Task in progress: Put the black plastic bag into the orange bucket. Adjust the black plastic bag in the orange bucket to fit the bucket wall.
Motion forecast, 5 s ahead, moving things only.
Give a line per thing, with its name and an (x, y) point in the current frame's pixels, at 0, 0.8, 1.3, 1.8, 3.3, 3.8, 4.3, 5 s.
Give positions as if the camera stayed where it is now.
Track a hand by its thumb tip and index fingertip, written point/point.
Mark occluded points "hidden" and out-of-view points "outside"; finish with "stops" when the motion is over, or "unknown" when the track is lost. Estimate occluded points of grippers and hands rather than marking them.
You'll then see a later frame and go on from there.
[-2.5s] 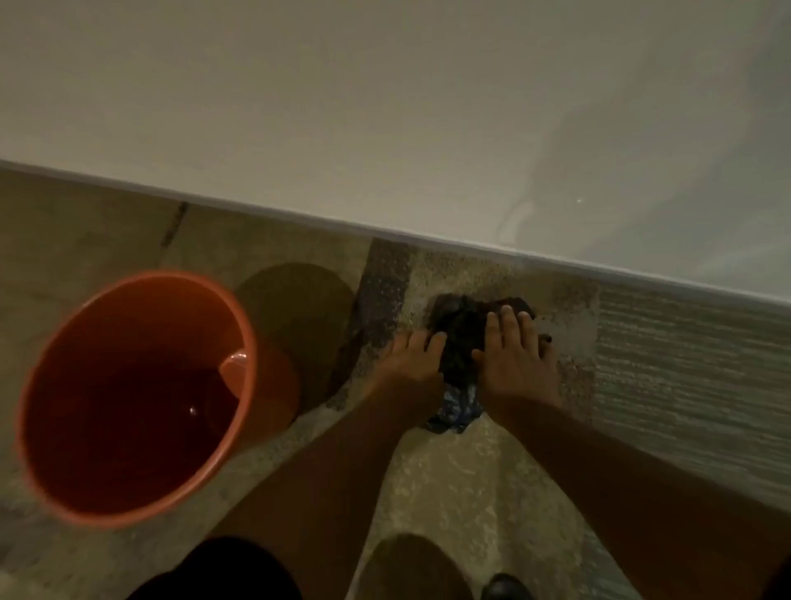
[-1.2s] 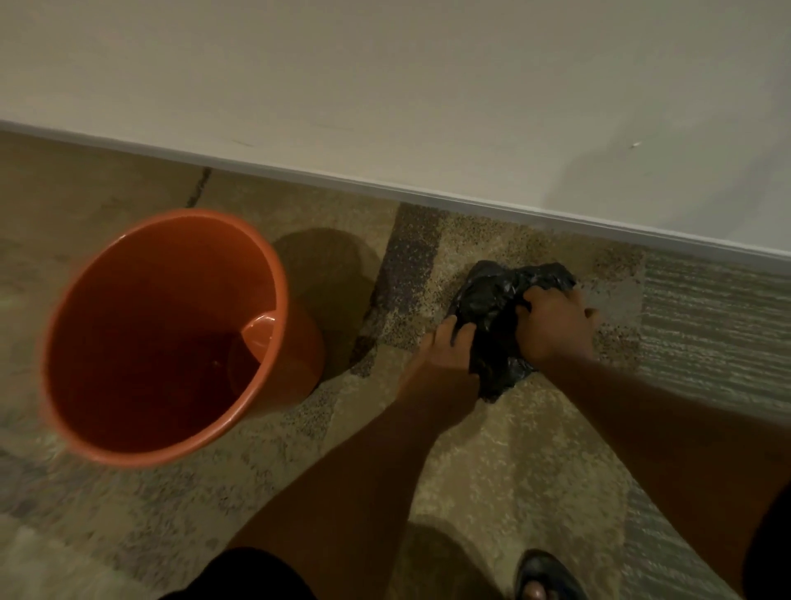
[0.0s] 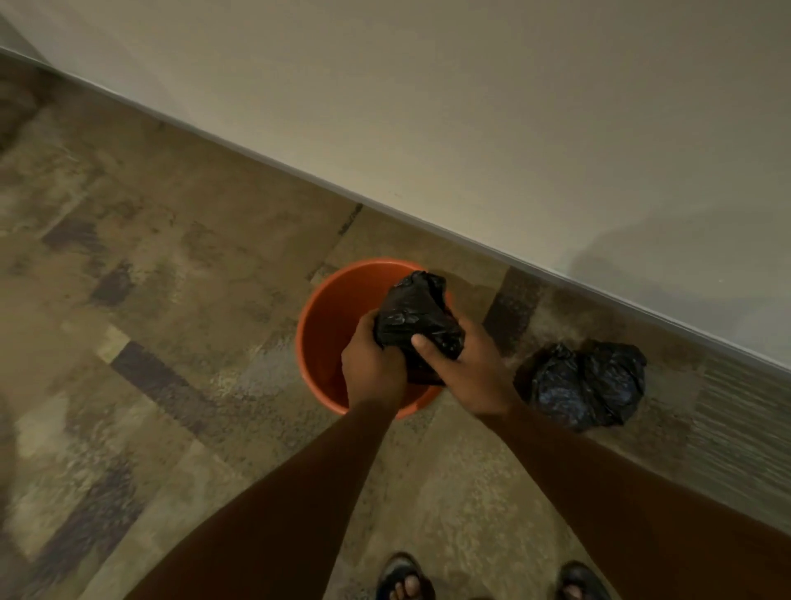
black plastic bag: (418, 324) (344, 304) (375, 312) (393, 348) (371, 345) (401, 322) (396, 365) (374, 309)
left hand: (391, 344)/(396, 312) (271, 316)/(274, 307) (396, 351)/(407, 332) (374, 329)/(382, 330) (357, 357)/(356, 347) (368, 371)/(372, 364) (365, 359)/(370, 379) (346, 326)/(351, 307)
right hand: (415, 336)/(428, 302) (480, 303)/(472, 301) (403, 333)/(390, 332) (396, 330)/(385, 350) (417, 308)/(412, 315) (411, 315)/(430, 243) (404, 298)/(431, 307) (388, 296)/(388, 266)

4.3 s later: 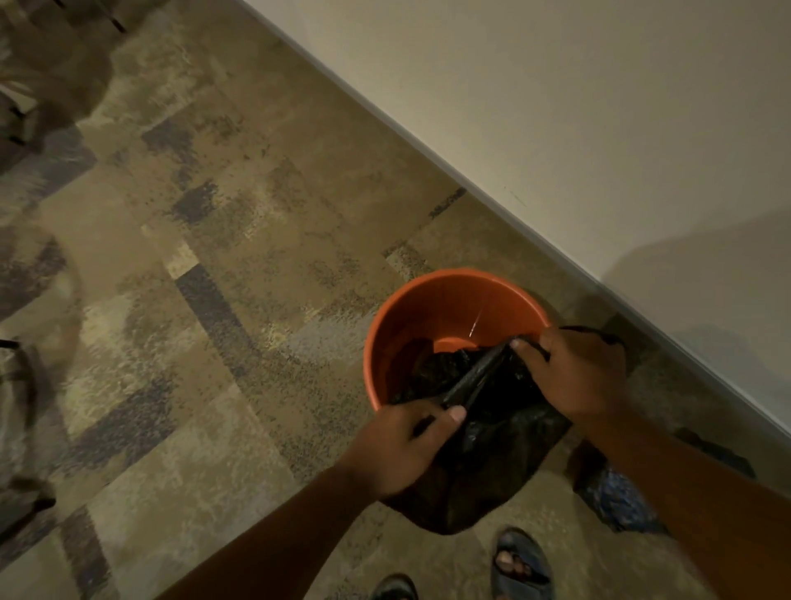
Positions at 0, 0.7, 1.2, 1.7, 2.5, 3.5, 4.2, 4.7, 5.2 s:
black plastic bag: (488, 427) (470, 337) (460, 326) (466, 332) (464, 370) (471, 378) (470, 378) (474, 379) (467, 380)
left hand: (461, 416)/(455, 435) (435, 350)/(443, 326) (428, 309)/(413, 263) (403, 338)/(382, 306) (415, 447)/(421, 467) (357, 422)/(364, 417) (352, 354)/(358, 361) (383, 369)/(383, 356) (369, 373)/(359, 366)
right hand: (516, 344)/(549, 368) (491, 327)/(498, 289) (500, 289)/(510, 272) (525, 333)/(528, 334) (543, 448)/(551, 416) (541, 477)/(529, 477) (562, 411)/(576, 406) (454, 360)/(453, 357) (498, 354)/(494, 347)

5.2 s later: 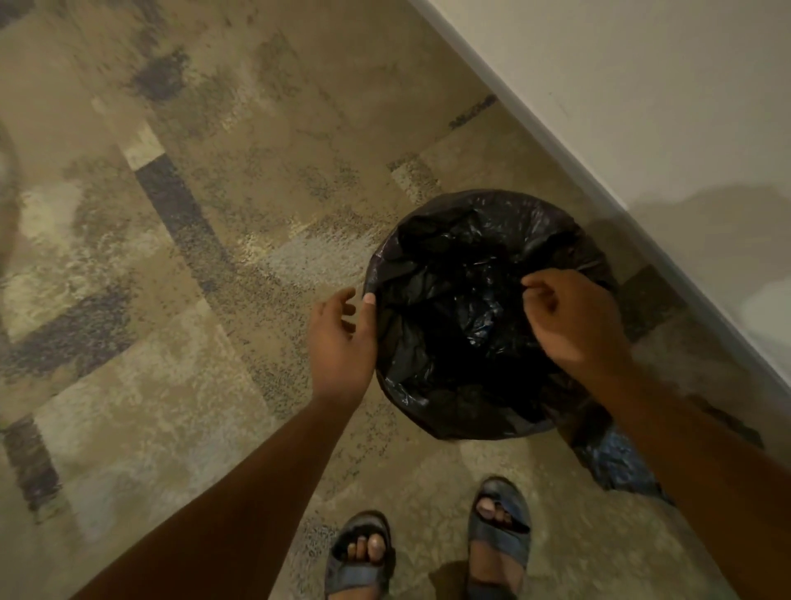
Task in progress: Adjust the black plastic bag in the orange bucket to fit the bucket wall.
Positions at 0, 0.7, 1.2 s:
black plastic bag: (488, 314) (494, 316) (545, 203)
orange bucket: (488, 317) (492, 319) (541, 207)
left hand: (366, 293)/(353, 284) (381, 309)/(389, 306) (435, 185)/(434, 191)
right hand: (532, 287)/(525, 279) (600, 342)/(612, 375) (649, 226)/(652, 252)

